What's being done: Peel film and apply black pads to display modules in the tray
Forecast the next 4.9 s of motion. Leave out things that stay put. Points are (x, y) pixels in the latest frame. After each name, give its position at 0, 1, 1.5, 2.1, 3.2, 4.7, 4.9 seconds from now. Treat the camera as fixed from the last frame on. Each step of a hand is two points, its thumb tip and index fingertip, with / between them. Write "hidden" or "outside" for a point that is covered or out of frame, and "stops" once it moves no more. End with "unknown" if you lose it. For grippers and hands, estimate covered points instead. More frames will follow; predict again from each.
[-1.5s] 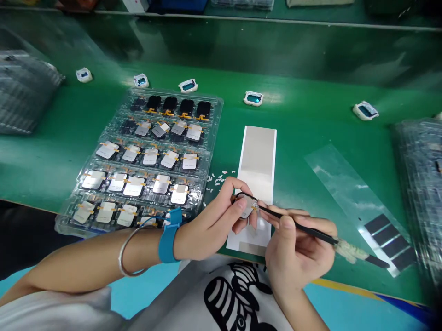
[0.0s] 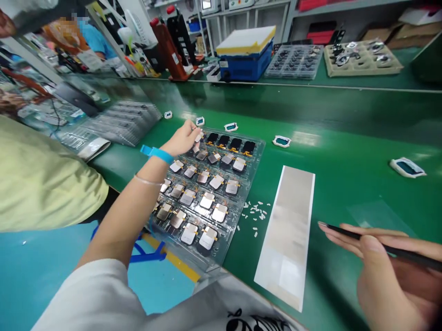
black tweezers with taped grip: (394, 251) (421, 259) (333, 239) (332, 259) (330, 265) (328, 219) (296, 205)
small display module with orange flex cable: (212, 138) (244, 145) (287, 228) (276, 241) (279, 236) (282, 254) (289, 283)
small gray adhesive pad: hidden hidden hidden (266, 277) (272, 262) hidden hidden
left hand: (202, 131)/(201, 133) (244, 149)/(238, 160) (299, 242)/(292, 247) (294, 255)/(289, 264) (286, 241)/(291, 243) (290, 260)/(297, 266) (294, 286)/(306, 295)
right hand: (352, 234)/(372, 243) (352, 234)/(342, 230) (301, 239)/(306, 240) (291, 246)/(302, 234) (301, 243)/(294, 237) (297, 217)/(290, 218) (279, 208)/(275, 212)

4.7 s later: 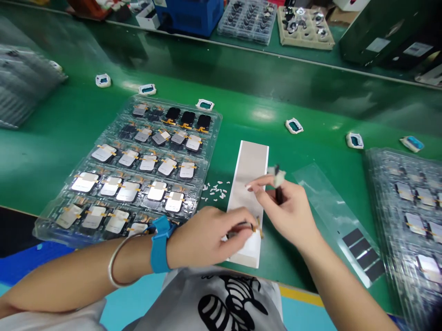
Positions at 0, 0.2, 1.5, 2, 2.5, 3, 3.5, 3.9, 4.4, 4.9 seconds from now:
black tweezers with taped grip: (278, 187) (252, 179) (284, 201) (282, 207) (276, 203) (265, 243) (287, 232) (278, 200) stops
small display module with orange flex cable: (240, 229) (247, 253) (239, 210) (237, 209) (238, 207) (236, 211) (241, 212) (237, 209) stops
left hand: (247, 233)/(254, 236) (251, 255)/(261, 258) (247, 216)/(242, 219) (247, 215)/(241, 218) (248, 205)/(241, 215) (246, 201)/(240, 213) (244, 204)/(239, 217) (241, 210)/(239, 218) stops
right hand: (253, 190)/(246, 192) (237, 184)/(233, 189) (250, 208)/(249, 213) (247, 208)/(249, 214) (247, 207)/(248, 210) (254, 222)/(242, 216) (256, 213)/(254, 213) (249, 208)/(249, 216) (247, 211)/(250, 217) (245, 210)/(250, 215)

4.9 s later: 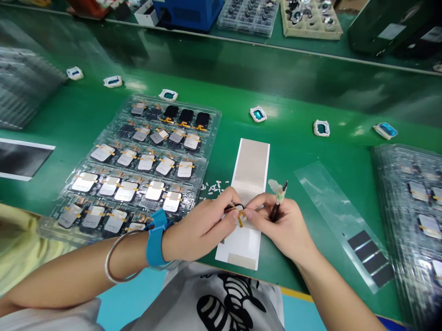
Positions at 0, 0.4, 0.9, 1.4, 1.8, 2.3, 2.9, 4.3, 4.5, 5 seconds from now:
black tweezers with taped grip: (278, 203) (276, 200) (308, 191) (309, 186) (299, 186) (298, 188) (319, 197) (297, 204) stops
small display module with orange flex cable: (235, 211) (237, 209) (228, 195) (212, 180) (213, 180) (214, 179) (228, 193) (229, 200) stops
small gray adhesive pad: hidden hidden (249, 217) (248, 184) (249, 179) (249, 178) (251, 195) (232, 200) (232, 201) hidden
left hand: (240, 211)/(237, 218) (243, 216)/(240, 217) (234, 188)/(231, 198) (218, 171)/(214, 183) (220, 170)/(216, 183) (220, 170)/(216, 183) (237, 192)/(236, 190) (233, 189)/(235, 197) (233, 189)/(235, 197) (234, 191)/(232, 197)
right hand: (243, 211)/(249, 216) (241, 212)/(251, 216) (289, 188)/(268, 200) (289, 184)/(289, 185) (284, 181)/(286, 181) (281, 182)/(284, 182) (289, 194)/(294, 192) (271, 200)/(276, 198) stops

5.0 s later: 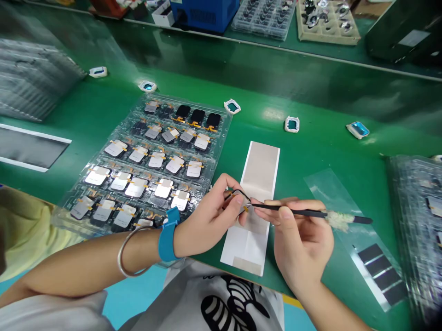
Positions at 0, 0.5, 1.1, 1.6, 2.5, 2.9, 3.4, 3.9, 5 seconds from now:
black tweezers with taped grip: (311, 213) (324, 212) (337, 205) (338, 206) (336, 204) (339, 207) (280, 244) (265, 252) (250, 241)
small display module with orange flex cable: (239, 201) (236, 202) (243, 212) (154, 109) (139, 121) (132, 126) stops
small display module with orange flex cable: (182, 112) (182, 112) (182, 112) (182, 112) (182, 111) (193, 120) (243, 208) (238, 208) (233, 209)
left hand: (245, 194)/(242, 200) (250, 203)/(237, 200) (252, 215)/(245, 219) (159, 101)/(158, 106) (187, 115)/(183, 111) (200, 132)/(199, 110) (252, 213)/(248, 204) (249, 212)/(246, 216) (243, 211)/(244, 216)
right hand: (281, 208)/(288, 206) (297, 207)/(302, 206) (310, 196)/(313, 196) (312, 201)/(310, 197) (312, 200)/(311, 196) (311, 200)/(305, 196) (259, 214)/(265, 210) (257, 214)/(256, 211) (253, 211)/(248, 210)

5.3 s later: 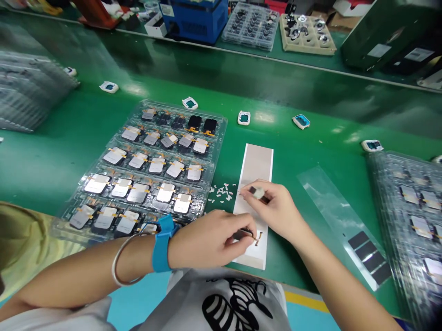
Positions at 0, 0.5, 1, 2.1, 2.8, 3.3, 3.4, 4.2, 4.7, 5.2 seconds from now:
black tweezers with taped grip: (260, 195) (244, 193) (264, 190) (283, 212) (282, 212) (332, 275) (325, 278) (329, 273) (319, 279) (326, 250)
small display module with orange flex cable: (243, 234) (245, 238) (238, 218) (238, 204) (238, 204) (252, 263) (250, 260) (250, 248) (250, 248) (248, 221)
small gray adhesive pad: hidden hidden hidden hidden hidden hidden hidden hidden (259, 262) (262, 228)
left hand: (249, 239)/(252, 244) (250, 242)/(253, 250) (250, 221)/(247, 219) (244, 199)/(243, 204) (248, 206)/(244, 203) (255, 263)/(251, 265) (255, 263)/(251, 266) (254, 253)/(248, 258) (255, 252)/(251, 256) (255, 222)/(254, 223)
right hand: (245, 197)/(242, 200) (233, 196)/(234, 203) (244, 193)/(244, 197) (248, 203)/(248, 209) (248, 202)/(248, 209) (307, 264)/(293, 265) (293, 271)/(288, 271) (295, 262)/(298, 264) (284, 271)/(284, 271) (302, 236)/(306, 239)

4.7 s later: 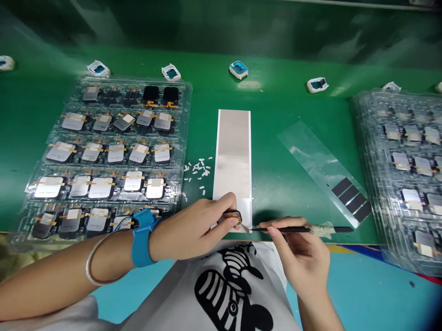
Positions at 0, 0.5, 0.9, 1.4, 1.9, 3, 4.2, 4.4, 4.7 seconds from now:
black tweezers with taped grip: (303, 230) (304, 201) (305, 193) (295, 188) (287, 187) (285, 189) (320, 134) (318, 128) (315, 135)
small display module with orange flex cable: (231, 217) (221, 191) (215, 186) (213, 181) (216, 182) (208, 175) (164, 144) (90, 89) (105, 93)
small gray adhesive pad: (245, 228) (241, 195) (232, 189) (224, 182) (219, 184) hidden hidden hidden hidden
left hand: (237, 219)/(233, 224) (229, 189)/(229, 192) (225, 188)/(220, 184) (223, 182)/(220, 179) (216, 175)/(221, 179) (220, 171)/(214, 174) (168, 147)/(169, 145) (95, 88)/(101, 92) (99, 75)/(94, 73)
right hand: (270, 230)/(269, 230) (281, 194)/(285, 195) (277, 183)/(283, 183) (265, 182)/(275, 181) (256, 182)/(264, 182) (257, 182)/(265, 180) (285, 136)/(296, 135) (283, 131)/(293, 131) (276, 143)/(285, 140)

